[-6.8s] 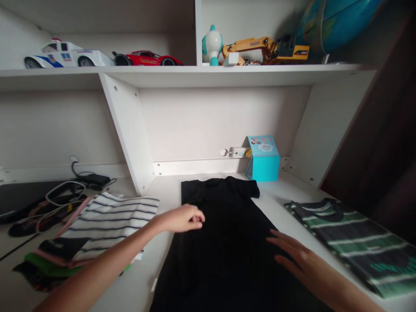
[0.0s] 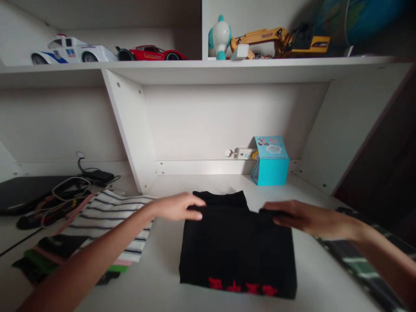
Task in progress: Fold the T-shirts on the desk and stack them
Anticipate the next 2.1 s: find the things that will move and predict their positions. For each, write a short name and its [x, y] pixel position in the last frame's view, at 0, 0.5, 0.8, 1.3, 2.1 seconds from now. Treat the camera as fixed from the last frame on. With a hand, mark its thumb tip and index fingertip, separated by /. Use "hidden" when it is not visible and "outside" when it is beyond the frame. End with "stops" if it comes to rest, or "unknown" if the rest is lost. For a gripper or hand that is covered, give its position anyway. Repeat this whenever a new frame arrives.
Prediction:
black T-shirt with colorful print: [237, 247] [224, 219] [224, 223] [240, 175] [251, 249]
left hand: [202, 219]/[206, 220] [201, 189]/[202, 187] [199, 196]/[199, 192] [197, 172]/[201, 170] [206, 237]/[207, 238]
right hand: [271, 224]/[261, 213] [235, 188]/[235, 188] [235, 194]/[236, 191] [280, 187]/[272, 171] [284, 265]/[274, 264]

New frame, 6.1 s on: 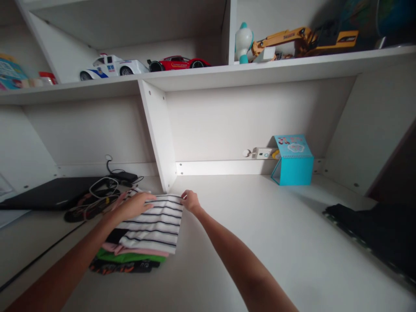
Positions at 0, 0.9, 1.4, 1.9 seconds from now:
white T-shirt with black stripes: [150, 224] [205, 185] [256, 149] [266, 230]

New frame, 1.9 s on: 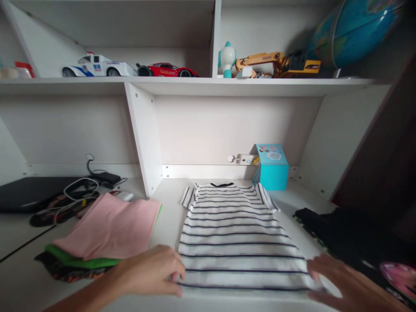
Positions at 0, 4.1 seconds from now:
white T-shirt with black stripes: [234, 232] [247, 247]
left hand: [185, 282]/[186, 280] [214, 208]/[211, 199]

